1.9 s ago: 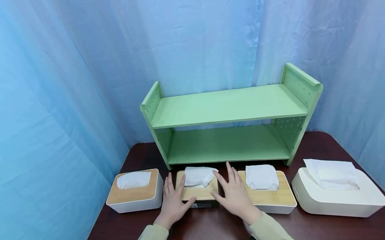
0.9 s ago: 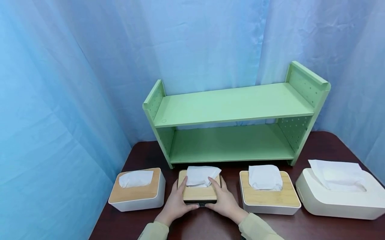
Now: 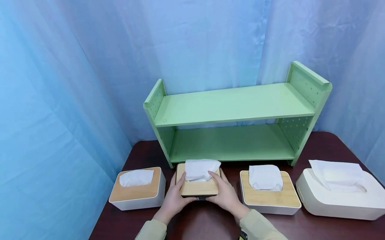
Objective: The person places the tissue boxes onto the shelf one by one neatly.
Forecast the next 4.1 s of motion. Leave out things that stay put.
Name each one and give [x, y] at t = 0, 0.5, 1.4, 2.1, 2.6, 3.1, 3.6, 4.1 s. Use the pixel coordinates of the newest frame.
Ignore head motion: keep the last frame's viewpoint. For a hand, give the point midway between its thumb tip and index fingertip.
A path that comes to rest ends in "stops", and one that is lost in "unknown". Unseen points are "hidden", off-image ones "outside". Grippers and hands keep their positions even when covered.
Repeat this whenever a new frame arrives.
black tissue box with wooden lid: [199, 181] [202, 165] [204, 161] [201, 156] [201, 156] [200, 156] [199, 152] [199, 147]
left hand: [194, 183] [197, 168] [199, 163] [195, 157] [192, 162] [199, 175] [199, 170] [198, 164]
right hand: [211, 184] [214, 168] [217, 163] [217, 156] [220, 157] [217, 175] [214, 173] [214, 164]

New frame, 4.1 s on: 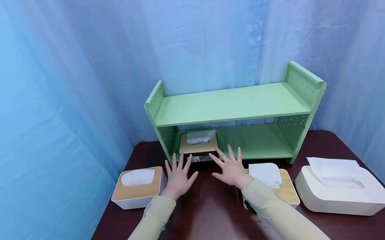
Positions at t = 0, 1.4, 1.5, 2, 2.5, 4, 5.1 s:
left hand: [198, 163] [195, 156] [196, 156] [204, 157] [221, 170] [258, 189] [258, 188]
right hand: [213, 163] [214, 156] [216, 155] [228, 156] [251, 167] [276, 189] [276, 189]

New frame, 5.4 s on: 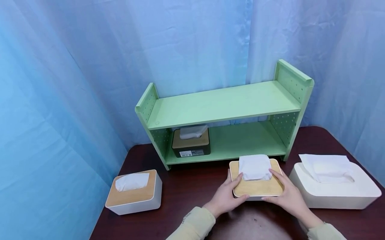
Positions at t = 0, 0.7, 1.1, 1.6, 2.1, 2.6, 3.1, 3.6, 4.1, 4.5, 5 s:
white tissue box with bamboo lid: [257, 179] [245, 167] [244, 165] [242, 158] [241, 152] [242, 151] [242, 151] [241, 147] [241, 140] stops
left hand: [248, 182] [238, 172] [237, 171] [235, 163] [233, 154] [230, 154] [238, 172] [238, 168] unknown
right hand: [267, 182] [255, 172] [254, 169] [253, 161] [253, 152] [258, 152] [255, 168] [253, 164] [252, 156] [251, 153] [253, 157]

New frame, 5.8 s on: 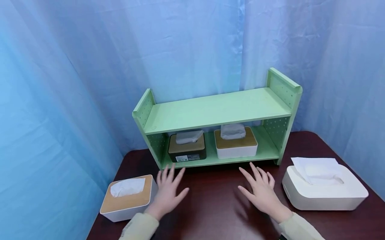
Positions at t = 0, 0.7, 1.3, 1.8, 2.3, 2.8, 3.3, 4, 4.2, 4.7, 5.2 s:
white tissue box with orange-brown lid: [129, 198] [131, 197] [131, 197] [135, 197] [146, 196] [156, 195] [173, 192] [186, 191] [188, 191] [196, 190] [202, 189]
left hand: [189, 177] [125, 191] [126, 194] [129, 194] [141, 193] [151, 192] [168, 189] [181, 187] [185, 190] [188, 192] [193, 190]
right hand: [241, 177] [239, 177] [221, 169] [202, 172] [196, 181] [193, 188] [192, 191] [199, 191] [201, 191] [209, 191] [215, 189]

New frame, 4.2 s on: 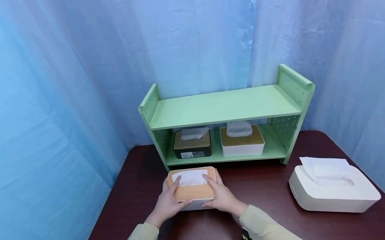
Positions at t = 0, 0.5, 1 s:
white tissue box with orange-brown lid: [192, 188] [201, 188] [207, 187]
left hand: [189, 187] [193, 189] [198, 187]
right hand: [206, 189] [214, 189] [221, 187]

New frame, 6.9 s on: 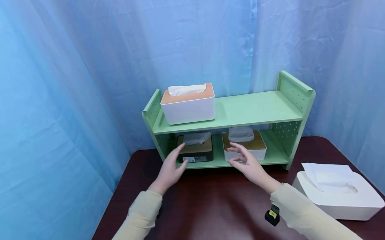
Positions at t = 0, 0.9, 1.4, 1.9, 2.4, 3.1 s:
large cream tissue box: [337, 194] [337, 194] [337, 194] [337, 194] [336, 193] [314, 189]
left hand: [190, 150] [214, 177] [230, 185] [245, 192] [253, 183] [269, 181]
right hand: [232, 150] [273, 177] [334, 176] unknown

